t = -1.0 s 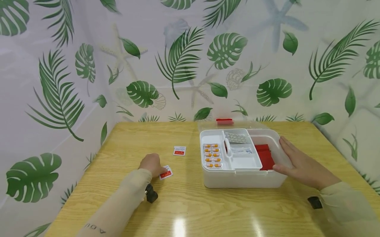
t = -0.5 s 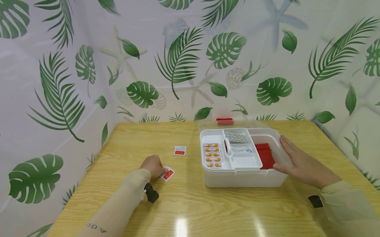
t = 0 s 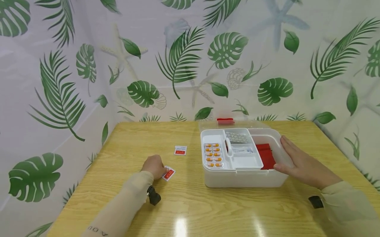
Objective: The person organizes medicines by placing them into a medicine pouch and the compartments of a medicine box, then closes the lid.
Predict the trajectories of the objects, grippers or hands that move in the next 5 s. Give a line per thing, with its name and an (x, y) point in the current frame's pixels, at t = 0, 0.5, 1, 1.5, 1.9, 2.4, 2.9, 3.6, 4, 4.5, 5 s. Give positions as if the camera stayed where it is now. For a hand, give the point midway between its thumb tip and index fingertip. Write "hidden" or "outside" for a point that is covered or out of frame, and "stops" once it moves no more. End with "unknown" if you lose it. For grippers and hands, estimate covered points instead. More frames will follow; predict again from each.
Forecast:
red and white sachet: (169, 174) (170, 174) (174, 170) (184, 151) (212, 147) (241, 153) (249, 161) (246, 162) stops
left hand: (174, 166) (176, 166) (180, 159) (188, 143) (212, 139) (238, 147) (241, 154) (206, 130) (183, 134) (180, 141) (183, 144)

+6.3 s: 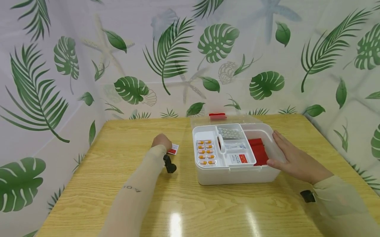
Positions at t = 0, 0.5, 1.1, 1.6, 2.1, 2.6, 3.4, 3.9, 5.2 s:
red and white sachet: (173, 149) (171, 149) (175, 136) (204, 140) (232, 150) (236, 153) (237, 156) (204, 166) (204, 166)
white medicine box with clear lid and red handle: (237, 155) (237, 155) (237, 155) (237, 155) (237, 155) (237, 155) (237, 155) (237, 155) (227, 156)
left hand: (176, 142) (174, 139) (178, 126) (204, 126) (229, 136) (233, 139) (232, 145) (229, 142) (189, 138)

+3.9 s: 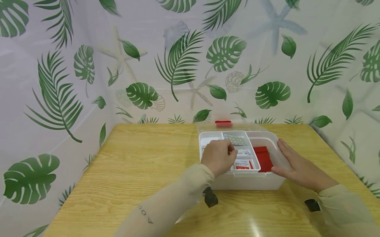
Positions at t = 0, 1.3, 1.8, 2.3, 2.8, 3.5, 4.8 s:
white medicine box with clear lid and red handle: (242, 162) (232, 162) (215, 165) (213, 166) stops
left hand: (235, 148) (196, 143) (181, 146) (176, 142) (180, 137) (183, 136) (182, 130)
right hand: (274, 151) (267, 146) (251, 149) (252, 143) (245, 137) (243, 138) (246, 131)

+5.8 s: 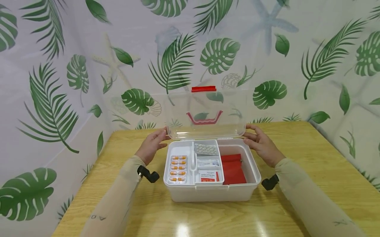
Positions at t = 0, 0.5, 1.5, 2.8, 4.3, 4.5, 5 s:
white medicine box with clear lid and red handle: (212, 169) (212, 169) (211, 167) (211, 153) stops
left hand: (176, 128) (169, 129) (171, 133) (180, 142) (198, 147) stops
right hand: (244, 132) (249, 132) (253, 127) (245, 130) (217, 170) (216, 174) (216, 166)

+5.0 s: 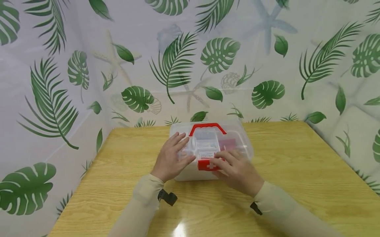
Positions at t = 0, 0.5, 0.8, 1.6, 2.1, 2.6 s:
right hand: (216, 163) (226, 152) stops

